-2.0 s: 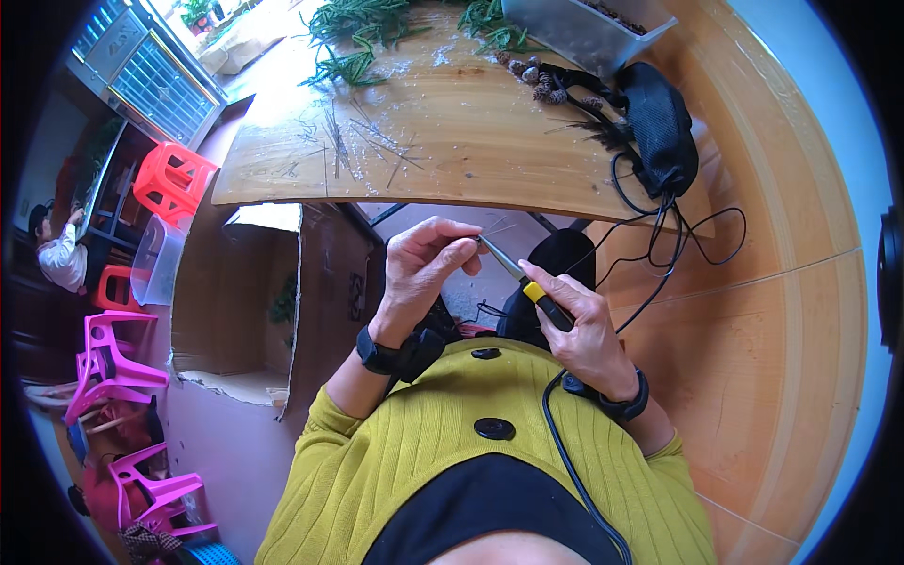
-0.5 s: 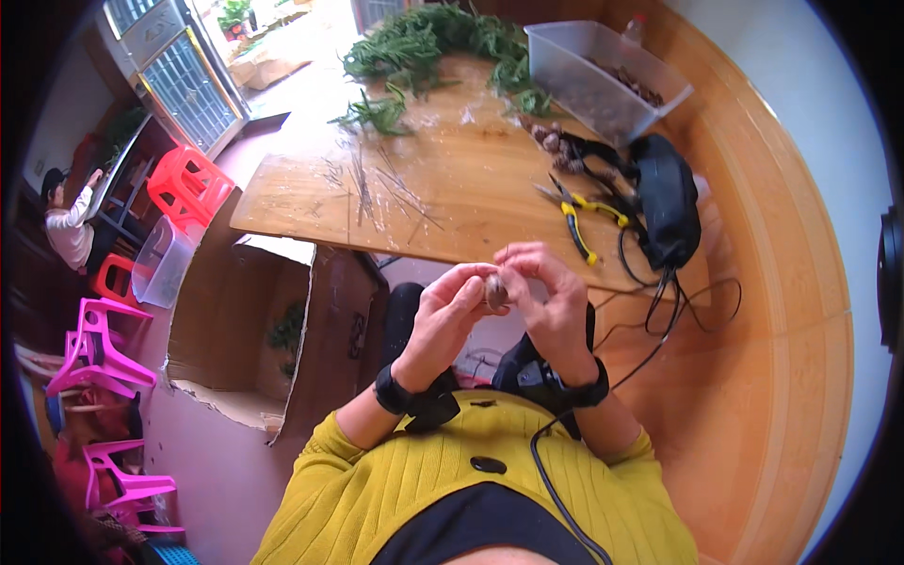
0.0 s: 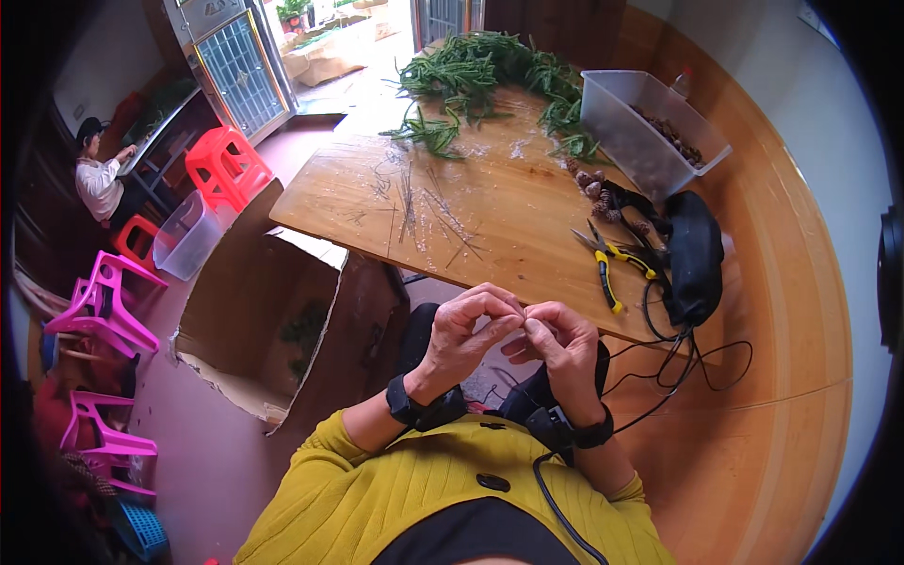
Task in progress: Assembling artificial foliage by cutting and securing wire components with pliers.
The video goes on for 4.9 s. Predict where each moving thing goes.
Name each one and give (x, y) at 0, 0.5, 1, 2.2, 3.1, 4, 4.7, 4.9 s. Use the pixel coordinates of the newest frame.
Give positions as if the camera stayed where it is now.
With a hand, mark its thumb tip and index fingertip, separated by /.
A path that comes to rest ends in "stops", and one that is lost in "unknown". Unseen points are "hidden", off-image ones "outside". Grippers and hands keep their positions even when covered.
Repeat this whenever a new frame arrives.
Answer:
small wired pine cone: (518, 333) (543, 323) (560, 328) (574, 394) hidden hidden hidden hidden
green artificial fir sprig: (432, 134) (432, 134) (433, 137) (546, 355) (545, 377) (533, 369) stops
left hand: (517, 323)/(514, 319) (515, 256)/(518, 233) (450, 126)/(438, 114) (514, 365)/(525, 337) (528, 367)/(534, 354) (520, 342)/(527, 349) (514, 346)/(519, 340) (524, 361)/(527, 349)
right hand: (526, 324)/(522, 320) (540, 299)/(536, 301) (556, 308)/(557, 311) (579, 355)/(565, 362) (559, 393)/(558, 391) (542, 383)/(543, 379) (555, 369)/(556, 365) (541, 365)/(542, 360)

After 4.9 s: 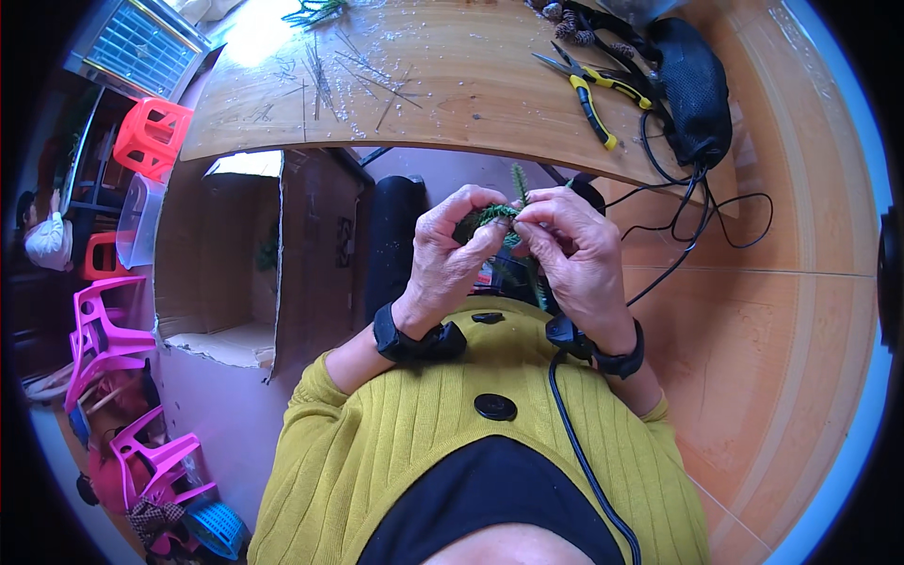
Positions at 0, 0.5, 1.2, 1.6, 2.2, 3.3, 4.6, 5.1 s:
small wired pine cone: hidden hidden hidden hidden (521, 238) (507, 258) (499, 255) (507, 261)
green artificial fir sprig: (508, 226) (508, 231) (498, 213) (498, 203) (504, 190) (513, 226) (493, 231) (495, 232)
left hand: (503, 222)/(504, 207) (495, 217)/(496, 205) (494, 203)/(485, 196) (502, 210)/(492, 198) (488, 218)/(493, 199) (513, 240)/(510, 222) (512, 228)/(512, 218) (518, 234)/(520, 227)
right hand: (527, 224)/(527, 219) (526, 217)/(523, 216) (517, 213)/(524, 210) (523, 196)/(527, 194) (520, 196)/(525, 189) (513, 212)/(525, 206) (520, 224)/(524, 214) (520, 214)/(524, 216)

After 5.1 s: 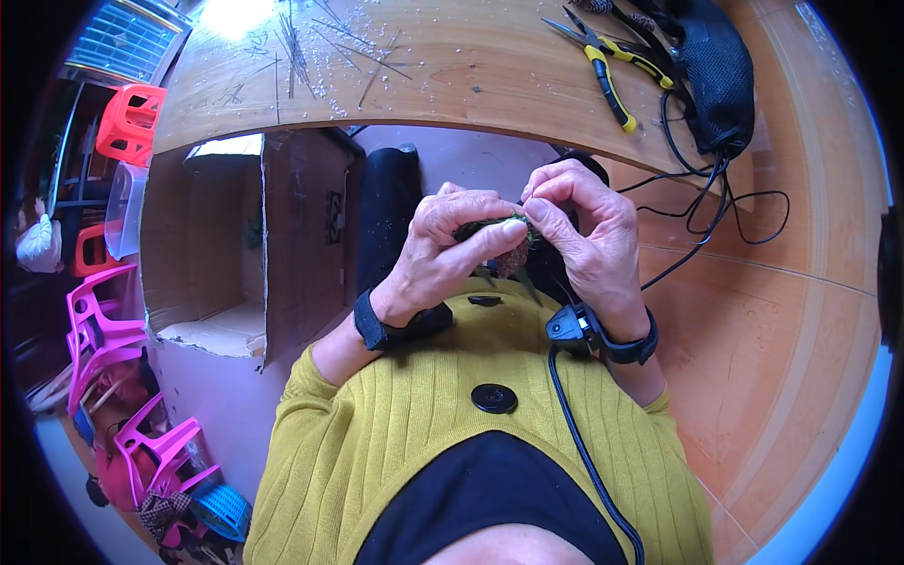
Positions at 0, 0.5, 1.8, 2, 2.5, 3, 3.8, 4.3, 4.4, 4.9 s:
yellow and black needle-nose pliers: (605, 52) (605, 52) (574, 271) (583, 270) (591, 285) (552, 266) (581, 290) (565, 274) (563, 270) (569, 276)
small wired pine cone: (510, 258) (513, 268) (469, 252) (479, 262) (468, 309) (470, 300) (473, 286) (479, 275) (481, 273) (487, 261)
green artificial fir sprig: (497, 226) (501, 235) (473, 230) (485, 242) (486, 312) (474, 196) (499, 286) (479, 190) (485, 199) (505, 250)
left hand: (524, 230)/(525, 220) (527, 237)/(530, 230) (477, 224)/(483, 217) (488, 237)/(494, 226) (487, 284)/(496, 274) (494, 222)/(483, 210) (481, 246)/(487, 242) (488, 217)/(483, 201) (491, 218)/(487, 200) (493, 227)/(502, 218)
right hand: (526, 205)/(531, 207) (527, 214)/(537, 221) (589, 300)/(571, 224) (589, 301)/(577, 236) (592, 301)/(569, 250) (548, 306)/(546, 248) (575, 303)/(578, 252) (565, 307)/(555, 257) (563, 307)/(548, 261) (556, 299)/(561, 242)

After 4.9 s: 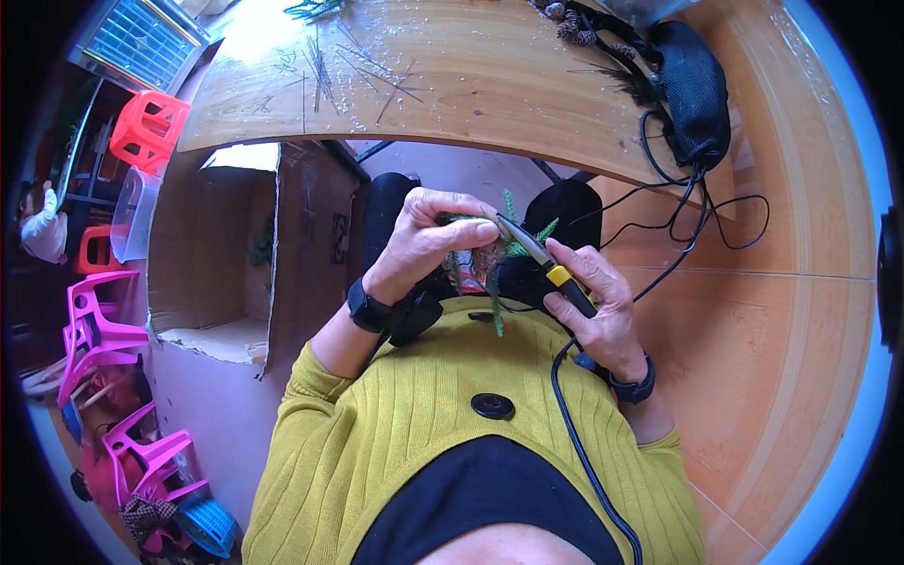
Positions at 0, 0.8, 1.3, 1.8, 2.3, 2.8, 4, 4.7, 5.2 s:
green artificial fir sprig: (500, 250) (484, 194) (496, 274) (488, 221) (499, 277) (502, 278) (504, 275) (497, 239) (502, 249)
left hand: (489, 228)/(498, 222) (496, 219)/(497, 208) (484, 242)/(497, 237) (495, 232)/(493, 220) (488, 239)/(497, 244) (488, 244)/(499, 247) (488, 247)/(497, 243) (500, 241)/(505, 226) (493, 237)/(498, 225)
right hand: (547, 299)/(551, 244) (548, 306)/(542, 255) (569, 290)/(568, 238) (556, 301)/(551, 252) (559, 299)/(562, 244) (557, 300)/(564, 247) (548, 308)/(550, 255) (559, 298)/(557, 252) (568, 298)/(566, 241)

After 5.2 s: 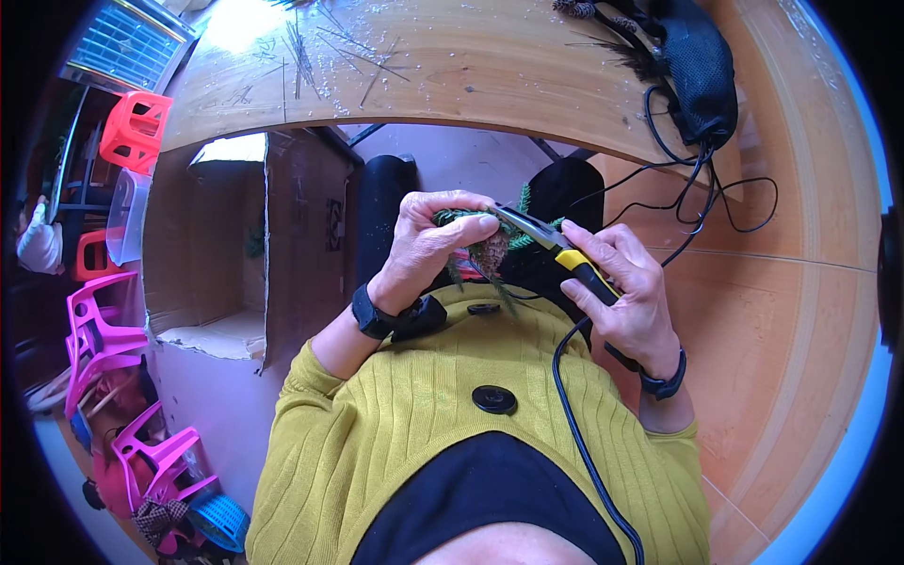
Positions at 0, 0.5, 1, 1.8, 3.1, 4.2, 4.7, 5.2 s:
yellow and black needle-nose pliers: (569, 256) (584, 249) (588, 232) (582, 239) (570, 251) (583, 82) (568, 39) (571, 44)
small wired pine cone: (489, 253) (494, 248) (493, 245) (496, 255) hidden (468, 211) (447, 219) (443, 192)
green artificial fir sprig: (499, 234) (482, 222) (482, 220) (486, 219) (475, 222) (469, 204) (441, 234) (452, 195)
left hand: (489, 222)/(494, 209) (494, 221)/(489, 213) (498, 220)/(493, 213) (505, 238)/(509, 212) (501, 243)/(484, 223) (442, 220)/(442, 172) (413, 203)/(407, 176) (422, 186)/(416, 158)
right hand: (570, 284)/(568, 225) (606, 269)/(588, 225) (610, 249)/(594, 208) (591, 259)/(582, 211) (570, 280)/(566, 221) (586, 99)/(598, 63) (577, 49)/(593, 17) (582, 58)/(593, 32)

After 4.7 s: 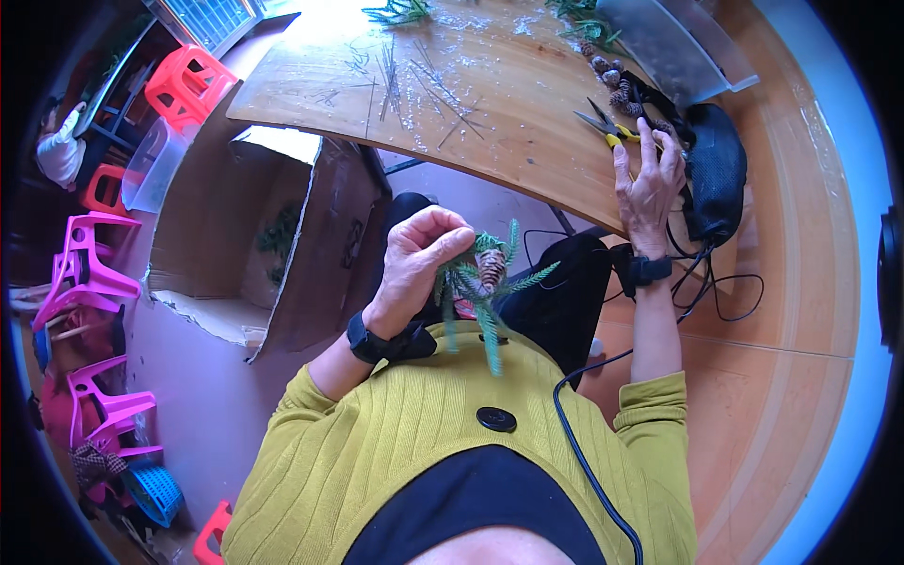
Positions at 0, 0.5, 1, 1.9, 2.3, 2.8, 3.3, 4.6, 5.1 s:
small wired pine cone: (490, 267) (489, 244) (512, 249) hidden hidden hidden hidden (542, 322) (538, 307)
green artificial fir sprig: (482, 278) (496, 248) (506, 241) (532, 310) (535, 290) (535, 304) (527, 301) (544, 301) (543, 281)
left hand: (466, 246)/(465, 222) (473, 233)/(473, 208) (486, 243)/(489, 226) (515, 306)/(518, 298) (506, 306)/(511, 296) (507, 320)/(509, 321) (507, 321)/(510, 321) (518, 306)/(527, 294) (512, 293)/(520, 283)
right hand: (622, 145)/(642, 121) (623, 154)/(638, 133) (537, 241)/(551, 215) (538, 322)/(540, 309) (550, 316)/(554, 305) (547, 331)/(557, 317) (534, 321)/(539, 311) (562, 290)/(560, 292) (560, 290)/(568, 279)

